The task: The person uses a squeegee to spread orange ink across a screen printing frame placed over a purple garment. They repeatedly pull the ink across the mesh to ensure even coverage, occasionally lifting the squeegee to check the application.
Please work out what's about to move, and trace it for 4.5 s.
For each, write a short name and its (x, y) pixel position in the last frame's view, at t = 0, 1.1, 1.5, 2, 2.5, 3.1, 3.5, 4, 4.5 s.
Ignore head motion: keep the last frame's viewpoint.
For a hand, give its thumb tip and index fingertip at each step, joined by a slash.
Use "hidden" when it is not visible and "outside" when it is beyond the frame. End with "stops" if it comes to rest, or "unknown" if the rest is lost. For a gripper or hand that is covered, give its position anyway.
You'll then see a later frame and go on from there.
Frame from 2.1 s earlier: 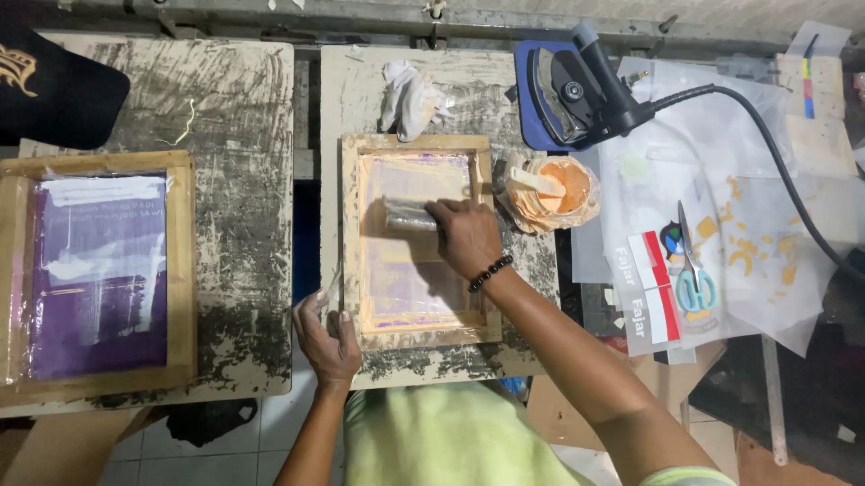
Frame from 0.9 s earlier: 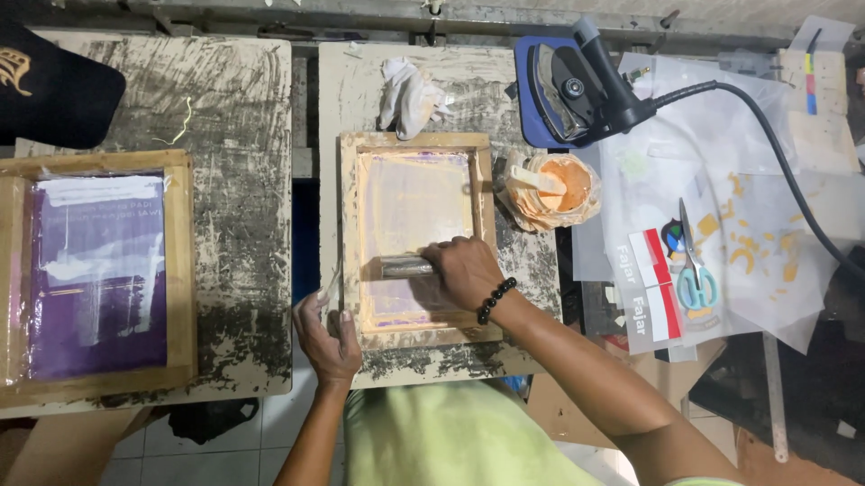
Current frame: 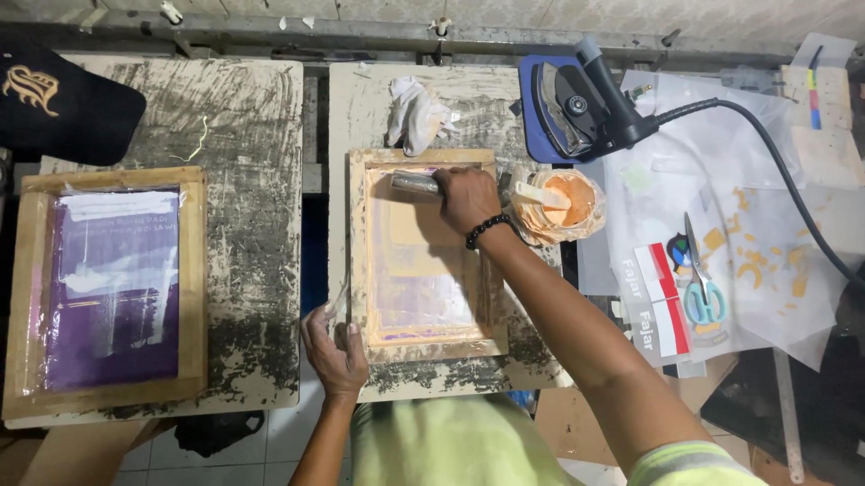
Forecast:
metal-handled squeegee: (431, 185) (434, 242) (427, 194) (435, 260) (432, 248) (423, 219) (430, 244) (437, 257) (428, 223)
right hand: (448, 194)/(442, 189) (454, 247)/(444, 243) (430, 193)/(434, 190) (436, 260)/(444, 264) (445, 241)/(446, 251) (428, 217)/(432, 217) (428, 243)/(437, 241) (439, 253)/(437, 248) (438, 220)/(435, 223)

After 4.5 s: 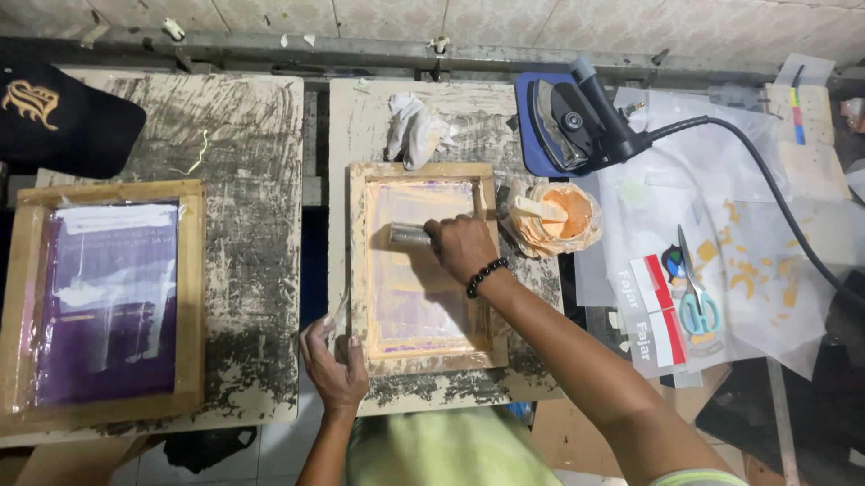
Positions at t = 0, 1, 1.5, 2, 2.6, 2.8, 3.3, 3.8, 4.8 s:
metal-handled squeegee: (427, 238) (432, 194) (422, 267) (422, 235) (429, 198) (423, 231) (427, 227) (429, 212) (428, 253)
right hand: (437, 234)/(434, 237) (439, 206)/(440, 201) (430, 277)/(432, 274) (433, 242)/(427, 236) (439, 205)/(438, 202) (433, 239)/(434, 237) (434, 227)/(429, 221) (441, 206)/(437, 215) (429, 251)/(426, 242)

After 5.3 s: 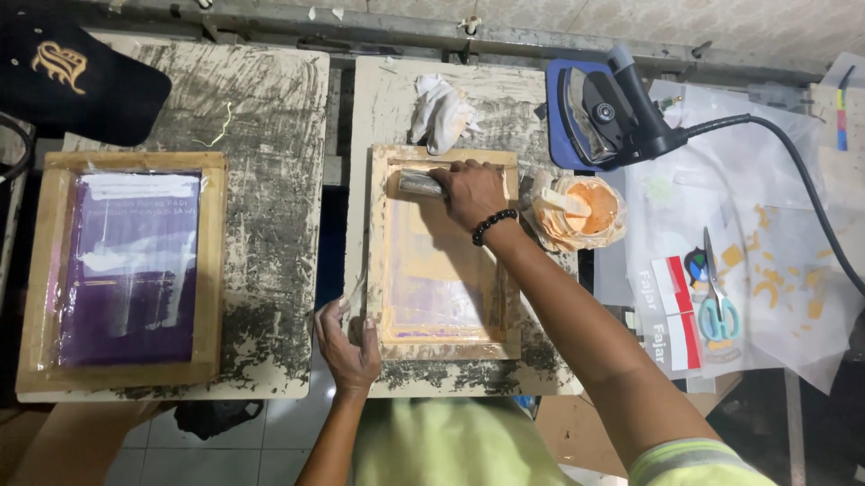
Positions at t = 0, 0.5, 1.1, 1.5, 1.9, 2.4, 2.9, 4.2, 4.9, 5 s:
metal-handled squeegee: (437, 185) (429, 280) (437, 243) (448, 179) (449, 245) (451, 220) (452, 215) (449, 249) (452, 249) (451, 270)
right hand: (446, 195)/(444, 189) (440, 283)/(434, 280) (448, 255)/(437, 244) (458, 186)/(459, 184) (456, 251)/(460, 254) (462, 238)/(457, 223) (461, 225)/(463, 222) (457, 252)/(451, 249) (462, 263)/(459, 252) (460, 281)/(454, 272)

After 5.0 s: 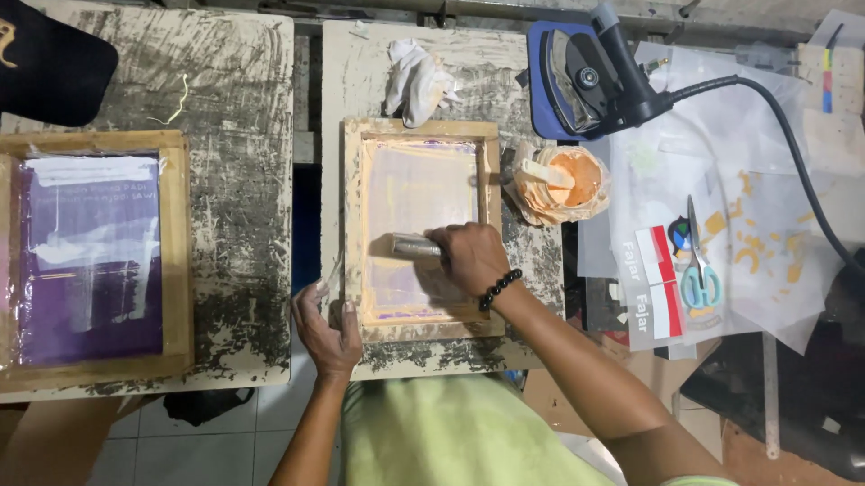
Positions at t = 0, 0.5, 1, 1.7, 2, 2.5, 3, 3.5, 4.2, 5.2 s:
metal-handled squeegee: (432, 248) (429, 181) (427, 167) (430, 226) (420, 214) (430, 167) (429, 259) (428, 259) (421, 218) (432, 266)
right hand: (442, 260)/(436, 250) (438, 190)/(430, 179) (440, 174)/(437, 172) (442, 232)/(439, 228) (429, 220)/(421, 213) (440, 173)/(440, 170) (442, 263)/(443, 266) (423, 270)/(423, 246) (423, 232)/(420, 206) (426, 278)/(423, 250)

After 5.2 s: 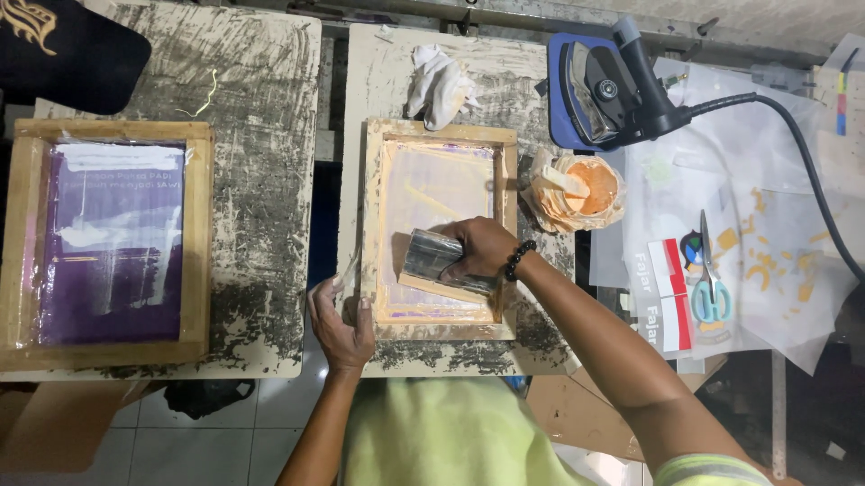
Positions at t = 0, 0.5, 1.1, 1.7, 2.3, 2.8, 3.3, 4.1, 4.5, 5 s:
metal-handled squeegee: (446, 266) (450, 205) (452, 161) (468, 243) (482, 263) (491, 261) (488, 264) (492, 261) (488, 262) (496, 263)
left hand: (362, 299)/(339, 278) (360, 297)/(337, 276) (358, 299)/(337, 279) (412, 334)/(400, 284) (403, 323)/(474, 306) (403, 323)/(478, 299) (396, 314)/(471, 296) (398, 285)/(463, 272) (396, 265)/(456, 250) (401, 238)/(452, 222)
right hand: (440, 278)/(437, 250) (455, 218)/(450, 197) (460, 182)/(467, 155) (476, 237)/(477, 230) (494, 249)/(490, 255) (500, 249)/(496, 253) (504, 252)/(501, 256) (499, 248)/(495, 247) (509, 254)/(508, 251) (507, 252)/(506, 245)

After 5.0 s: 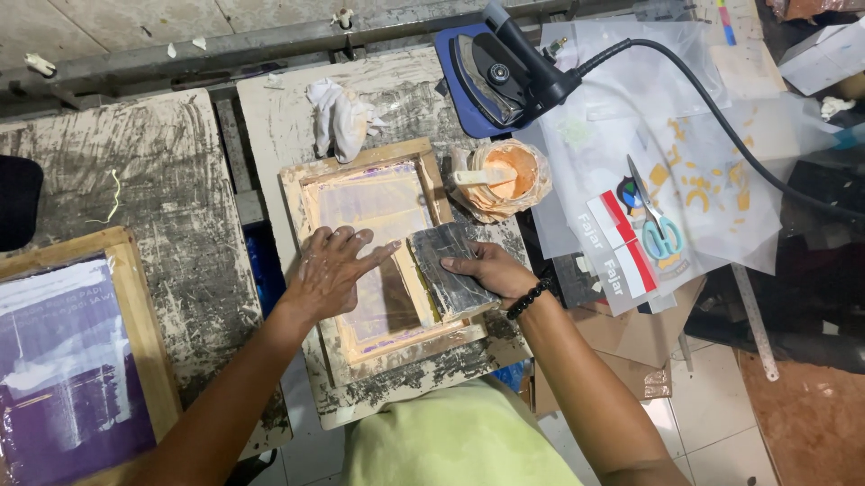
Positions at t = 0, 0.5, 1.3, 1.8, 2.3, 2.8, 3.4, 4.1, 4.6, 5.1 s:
metal-handled squeegee: (445, 273) (474, 276) (481, 285) (473, 289) (472, 273) (457, 277) (459, 282) (463, 285) (473, 282) (492, 283)
left hand: (344, 279)/(388, 249) (361, 271)/(382, 221) (374, 260)/(384, 208) (356, 253)/(363, 213) (356, 299)/(383, 238) (408, 344)/(453, 296) (392, 347)/(441, 290) (373, 306)/(406, 256) (377, 297)/(367, 232) (359, 258)/(351, 208)
right hand: (451, 260)/(450, 252) (479, 264)/(477, 258) (471, 275)/(474, 266) (461, 278)/(470, 273) (477, 268)/(469, 282) (461, 270)/(454, 281) (462, 278)/(453, 285) (466, 281)/(457, 287) (480, 277)/(474, 286) (496, 276)/(493, 276)

